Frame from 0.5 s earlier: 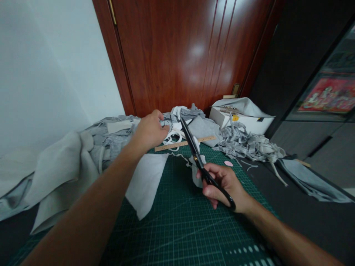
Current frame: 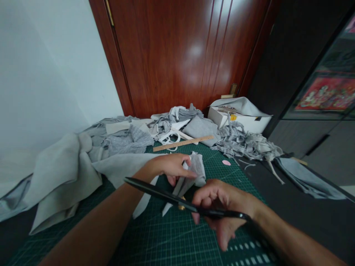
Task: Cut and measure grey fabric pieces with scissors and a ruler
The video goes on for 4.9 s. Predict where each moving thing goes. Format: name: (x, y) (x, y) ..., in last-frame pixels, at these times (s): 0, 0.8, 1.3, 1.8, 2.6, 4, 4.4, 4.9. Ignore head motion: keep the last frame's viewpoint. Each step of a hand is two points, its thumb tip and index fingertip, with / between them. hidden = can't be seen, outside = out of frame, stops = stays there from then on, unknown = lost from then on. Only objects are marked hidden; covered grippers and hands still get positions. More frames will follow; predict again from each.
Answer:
black scissors: (186, 205) (214, 154) (215, 154) (204, 157) (200, 156) (214, 153) (214, 154) (217, 149)
small grey fabric piece with curled edges: (191, 171) (180, 170) (184, 161) (189, 174) (181, 169) (193, 191) (190, 177) (191, 176)
left hand: (196, 176)/(192, 168) (180, 163)/(176, 156) (174, 141)/(183, 143) (190, 157)/(186, 146) (169, 141)/(177, 146) (207, 178)/(210, 161) (187, 150)/(181, 157) (183, 146)/(180, 150)
right hand: (230, 263)/(196, 222) (205, 152)/(210, 165) (205, 151)/(208, 163) (198, 162)/(200, 172) (199, 164)/(198, 171) (204, 166)/(207, 163) (210, 161)/(206, 163) (205, 160)/(209, 156)

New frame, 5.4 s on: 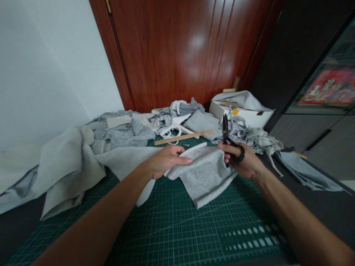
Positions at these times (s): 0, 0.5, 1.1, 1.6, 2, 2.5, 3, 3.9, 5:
left hand: (197, 163)/(192, 160) (187, 165)/(185, 159) (182, 158)/(183, 158) (189, 153)/(182, 159) (184, 146)/(182, 156) (179, 147)/(176, 154) (186, 147)/(183, 159) (185, 148)/(183, 155) (186, 147)/(185, 155)

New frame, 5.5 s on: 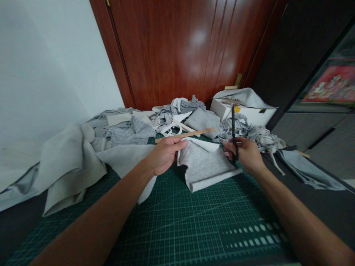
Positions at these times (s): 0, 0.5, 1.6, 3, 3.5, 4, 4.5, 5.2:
black scissors: (234, 137) (216, 144) (191, 166) (191, 162) stops
small grey fabric piece with curled edges: (204, 163) (174, 132) (174, 127) (182, 134) (181, 134) (181, 133) (180, 132) (182, 131)
left hand: (191, 145)/(191, 146) (172, 132)/(170, 119) (166, 123)/(167, 115) (173, 128)/(172, 117) (173, 128)/(171, 117) (174, 128)/(170, 116) (178, 135)/(173, 115) (182, 137)/(174, 113)
right hand: (219, 143)/(229, 142) (208, 155)/(206, 152) (183, 187)/(187, 177) (180, 182)/(187, 173) (179, 182)/(188, 175) (178, 183)/(187, 176) (180, 184)/(188, 176) (181, 181)/(189, 175)

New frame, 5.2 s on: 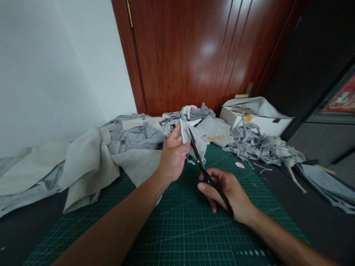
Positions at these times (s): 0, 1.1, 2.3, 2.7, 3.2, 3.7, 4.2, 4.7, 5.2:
black scissors: (203, 169) (202, 170) (198, 184) (201, 175) (201, 173) stops
left hand: (194, 144)/(187, 121) (189, 145)/(183, 128) unknown
right hand: (193, 189)/(200, 183) (192, 191)/(200, 184) (192, 205)/(200, 198) (192, 196)/(199, 187) (193, 195)/(199, 185) stops

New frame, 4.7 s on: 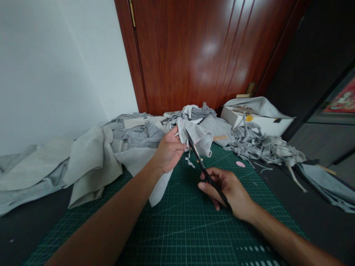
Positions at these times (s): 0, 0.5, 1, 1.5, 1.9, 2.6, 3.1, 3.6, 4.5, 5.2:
black scissors: (204, 168) (204, 168) (202, 170) (202, 169) (203, 168) (203, 168) (203, 169) (203, 169) (200, 179) (200, 176)
small grey fabric piece with curled edges: (197, 136) (198, 137) (198, 138) (197, 138) (197, 136) (199, 136) (200, 136) (200, 136) (188, 151) (185, 148)
left hand: (193, 146)/(191, 127) (199, 149)/(194, 126) (193, 144)/(190, 126) (192, 138)/(189, 126) (198, 145)/(192, 123) (202, 150)/(195, 124) (199, 151)/(194, 124) (198, 152)/(195, 122) (186, 140)/(184, 137) (178, 130)/(178, 138)
right hand: (194, 189)/(201, 182) (195, 189)/(202, 181) (193, 190)/(201, 183) (193, 189)/(200, 183) (194, 190)/(201, 182) (194, 189)/(200, 181) (194, 188)/(201, 182) (193, 189)/(201, 183) (192, 202)/(200, 193) (193, 199)/(201, 191)

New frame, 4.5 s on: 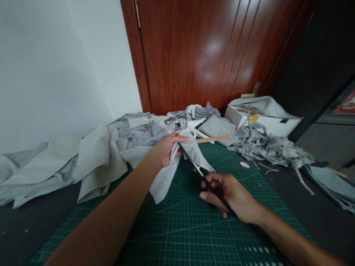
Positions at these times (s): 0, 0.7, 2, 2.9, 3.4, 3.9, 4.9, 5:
black scissors: (204, 178) (203, 175) (203, 170) (203, 172) (205, 170) stops
small grey fabric piece with curled edges: (192, 150) (189, 147) (191, 148) (199, 146) (199, 139) stops
left hand: (190, 139)/(188, 136) (182, 129)/(182, 137) (190, 140)/(189, 133) (187, 132)/(187, 133) (193, 144)/(191, 127) (198, 146)/(195, 124) (200, 150)/(199, 124) (200, 150)/(199, 126)
right hand: (196, 201)/(203, 192) (196, 198)/(204, 190) (197, 187)/(201, 186) (196, 189)/(201, 187) (196, 189)/(202, 184) stops

